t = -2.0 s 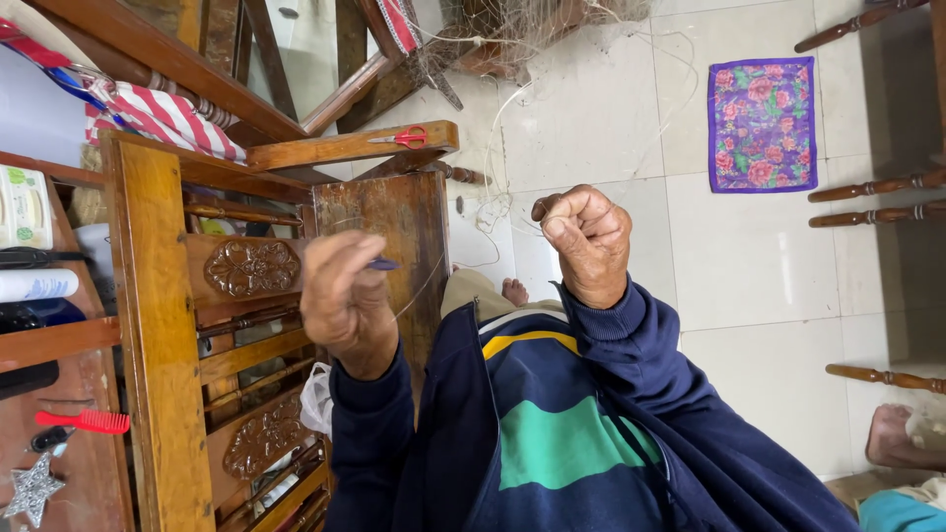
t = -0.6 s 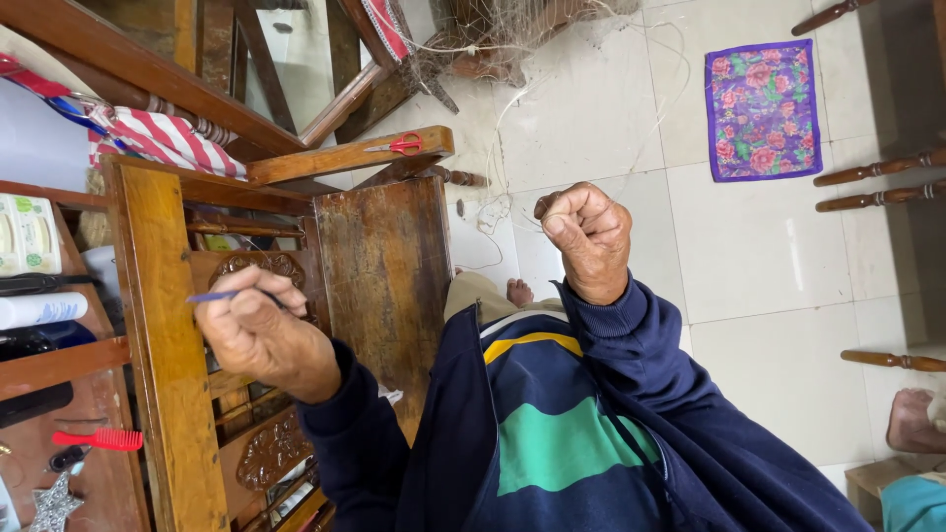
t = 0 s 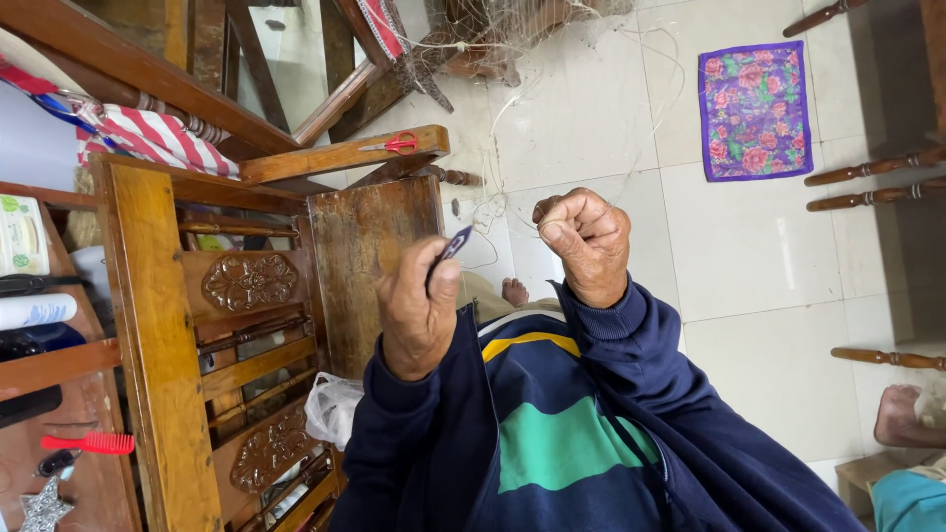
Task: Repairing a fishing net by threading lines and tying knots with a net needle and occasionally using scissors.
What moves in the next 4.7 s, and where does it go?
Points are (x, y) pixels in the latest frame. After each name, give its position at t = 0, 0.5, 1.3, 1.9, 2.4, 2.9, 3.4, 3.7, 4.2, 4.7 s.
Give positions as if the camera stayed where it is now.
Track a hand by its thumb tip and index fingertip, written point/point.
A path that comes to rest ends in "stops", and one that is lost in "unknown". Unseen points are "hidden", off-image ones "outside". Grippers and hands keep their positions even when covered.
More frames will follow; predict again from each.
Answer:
purple net needle: (449, 250) (334, 252) (544, 202) (572, 216) (573, 225) (580, 239) (618, 278) (627, 309) (652, 422) (637, 428)
fishing net with white line: (535, 226) (538, 226) (564, 231) (582, 245) (584, 248) (587, 241) (586, 236) (569, 230) (542, 233) (541, 239)
left hand: (440, 262)/(444, 241) (338, 264)/(338, 240) (517, 170)/(520, 190) (559, 161)/(558, 192) (559, 172)/(552, 201) (571, 204)/(567, 211) (598, 246)/(581, 257) (604, 270)/(618, 281) (653, 390)/(657, 396) (628, 414)/(642, 408)
right hand: (541, 224)/(546, 228) (541, 227)/(546, 232) (572, 239)/(574, 242) (591, 251)/(590, 255) (595, 251)/(590, 261) (603, 256)/(593, 263) (597, 252)/(582, 257) (586, 261)/(572, 258) (553, 232)/(553, 237) (551, 239)/(550, 240)

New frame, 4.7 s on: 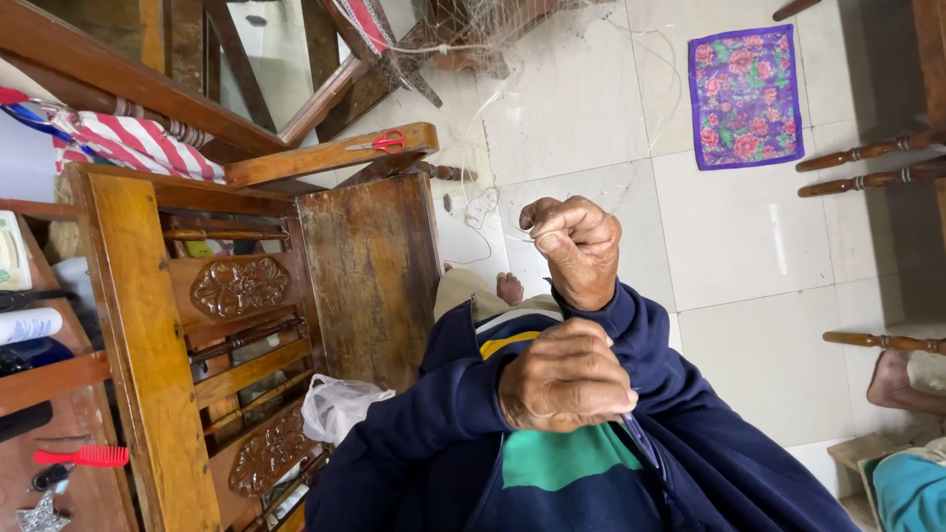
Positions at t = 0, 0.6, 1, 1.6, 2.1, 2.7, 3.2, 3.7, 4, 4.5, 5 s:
purple net needle: (633, 429) (595, 354) (571, 353) (520, 391) (501, 411) (489, 414) (429, 409) (389, 406) (380, 403) (324, 354) (376, 329)
fishing net with white line: (532, 236) (538, 200) (512, 215) (456, 278) (436, 284) (441, 264) (469, 268) (482, 259) (477, 257) (455, 253) (454, 255)
left hand: (624, 414)/(637, 408) (590, 361)/(593, 354) (564, 360)/(566, 359) (517, 400)/(517, 392) (496, 425)/(497, 417) (483, 431)/(490, 425) (430, 425)/(440, 410) (393, 419)/(399, 405) (385, 415)/(389, 401) (329, 362)/(339, 353) (385, 334)/(388, 319)
right hand: (542, 237)/(541, 237) (550, 201)/(545, 203) (520, 214)/(518, 216) (462, 278)/(461, 279) (441, 289)/(446, 281) (447, 265)/(450, 266) (485, 279)/(473, 250) (499, 258)/(497, 245) (490, 253)/(494, 255) (471, 250)/(475, 244) (467, 250)/(479, 249)

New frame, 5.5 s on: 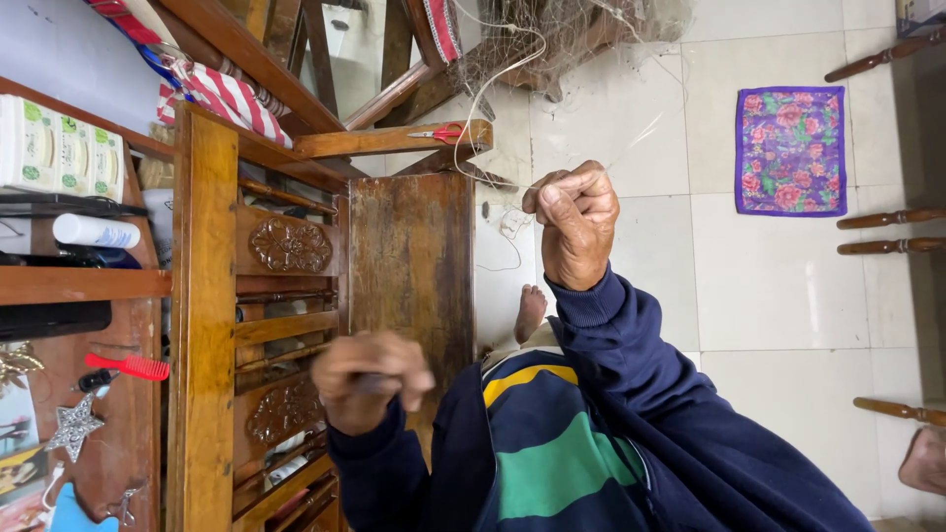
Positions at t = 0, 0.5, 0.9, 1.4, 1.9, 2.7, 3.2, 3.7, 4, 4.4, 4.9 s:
purple net needle: (375, 384) (514, 275) (550, 264) (523, 299) (542, 307) (521, 315) (541, 311) (544, 248) (541, 233) (544, 212) (546, 199)
fishing net with white line: (535, 189) (551, 203) (554, 209) (566, 197) (565, 189) (579, 183) (554, 204) (548, 208) (550, 210) (552, 218) (554, 218)
left hand: (395, 381)/(390, 369) (516, 282)/(520, 279) (540, 271)/(545, 260) (530, 299)/(529, 293) (548, 311)/(546, 304) (520, 322)/(523, 317) (545, 317)/(549, 309) (541, 266)/(540, 258) (536, 252)/(538, 248) (539, 231)/(542, 225) (538, 220)/(542, 211)
right hand: (548, 189)/(559, 193) (561, 205)/(571, 207) (564, 213)/(573, 214) (581, 200)/(589, 203) (581, 189)/(584, 193) (587, 185)/(594, 188) (571, 198)/(571, 205) (567, 201)/(569, 210) (570, 203)/(572, 210) (562, 216)/(569, 226) (560, 219)/(562, 224)

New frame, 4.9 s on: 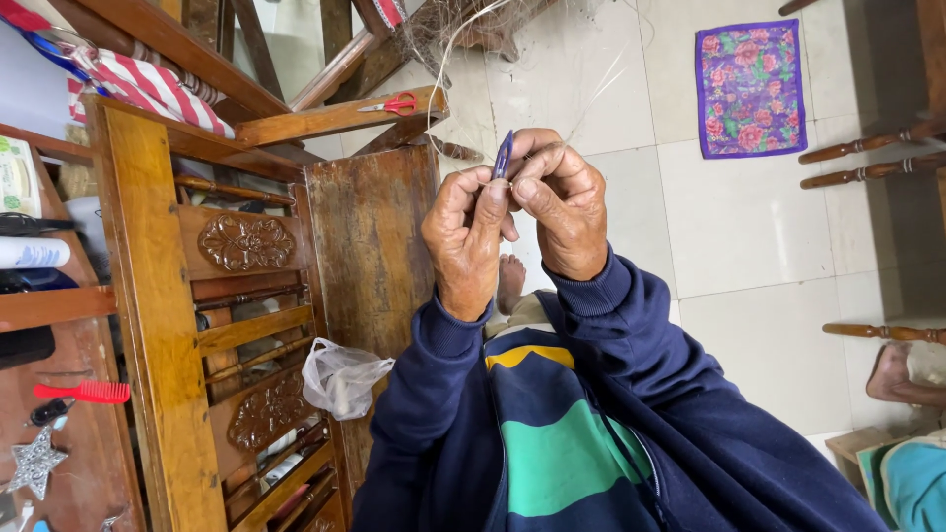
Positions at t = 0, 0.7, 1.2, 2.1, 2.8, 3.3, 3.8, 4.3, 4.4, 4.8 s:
purple net needle: (501, 163) (515, 155) (481, 152) (498, 152) (538, 162) (541, 163) (548, 177) (544, 186) (519, 216) (428, 330)
fishing net with white line: (511, 182) (509, 172) (523, 149) (512, 163) (529, 173) (523, 177) (528, 189) (561, 192) (553, 191) (533, 190)
left hand: (495, 186)/(499, 176) (490, 169)/(501, 155) (467, 163)/(486, 165) (460, 151)/(495, 150) (515, 178)/(524, 151) (526, 198)/(484, 162) (466, 257)/(427, 242) (551, 202)/(538, 177) (529, 220)/(522, 189) (412, 348)/(419, 325)
right hand: (517, 182)/(521, 188) (515, 170)/(523, 177) (565, 116)/(551, 115) (539, 160)/(533, 135) (547, 164)/(547, 148) (530, 168)/(533, 157) (537, 184)/(538, 169) (547, 190)/(548, 166) (547, 193)/(549, 170) (550, 183)/(542, 169)

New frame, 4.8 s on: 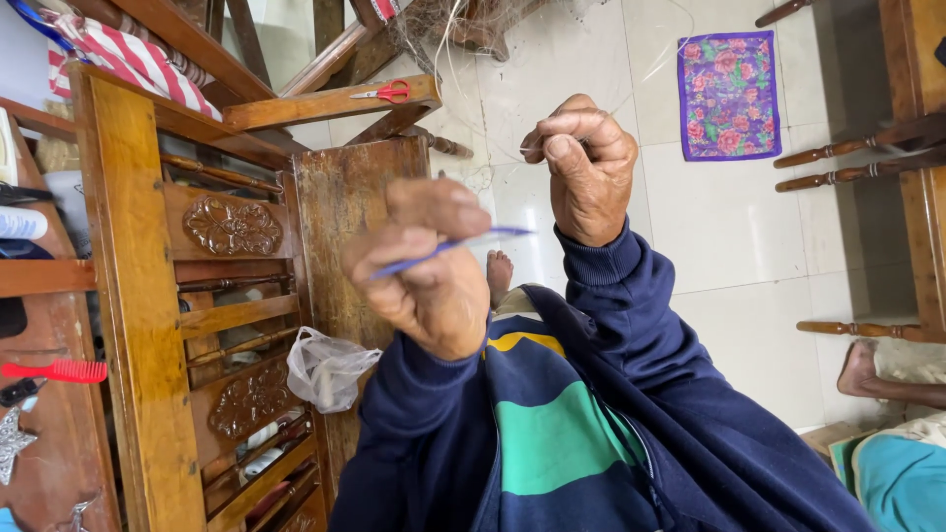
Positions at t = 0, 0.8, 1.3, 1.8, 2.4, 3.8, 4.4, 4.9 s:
purple net needle: (443, 247) (436, 324) (414, 400) (358, 391) (374, 385) (423, 337) (420, 338) (413, 330)
fishing net with white line: (535, 148) (556, 144) (556, 149) (560, 150) (530, 165) (533, 161) (534, 162) (526, 166)
left hand: (428, 263)/(434, 242) (434, 331)/(442, 318) (438, 403)/(448, 400) (378, 394)/(388, 377) (383, 389)/(400, 379) (420, 342)/(432, 332) (413, 340)/(431, 337) (402, 330)/(419, 327)
right hand: (553, 139)/(543, 128) (595, 130)/(570, 114) (598, 125)/(563, 106) (591, 127)/(558, 98) (552, 154)/(544, 112) (544, 154)/(540, 144) (539, 166)/(539, 143) (535, 164)/(533, 156)

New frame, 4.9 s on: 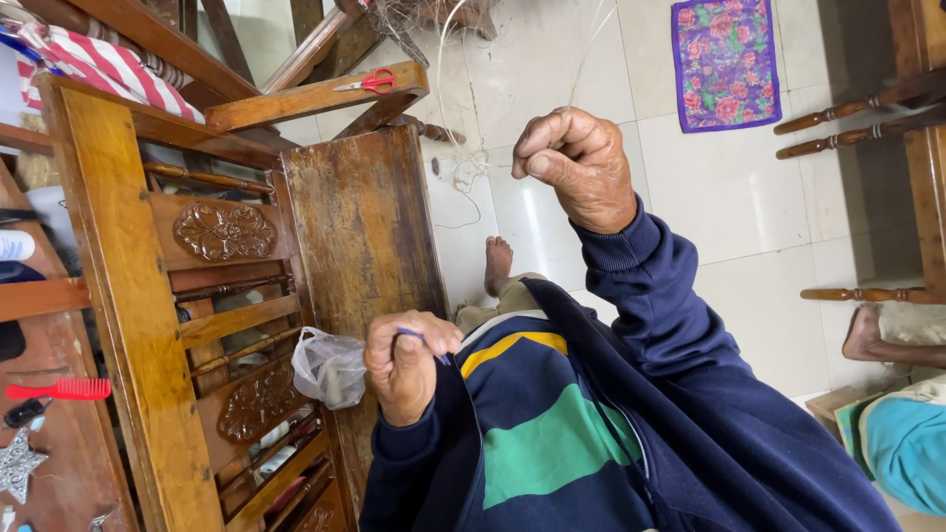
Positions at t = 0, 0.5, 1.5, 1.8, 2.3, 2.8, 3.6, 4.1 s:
purple net needle: (414, 335) (434, 319) (456, 319) (440, 302) (441, 300) (448, 301) (458, 304) (431, 301)
fishing net with white line: (519, 161) (514, 170) (508, 184) (507, 184) (511, 181) (497, 177) (474, 179) (486, 175)
left hand: (402, 338)/(420, 333) (439, 321)/(446, 317) (460, 320)/(470, 316) (442, 305)/(449, 296) (444, 305)/(450, 296) (449, 304)/(454, 300) (461, 307)/(468, 303) (426, 299)/(441, 290)
right hand: (528, 159)/(526, 150) (523, 167)/(521, 157) (511, 186)/(516, 168) (513, 180)/(523, 139) (518, 175)/(543, 132) (503, 178)/(504, 162) (475, 177)/(478, 173) (483, 170)/(491, 179)

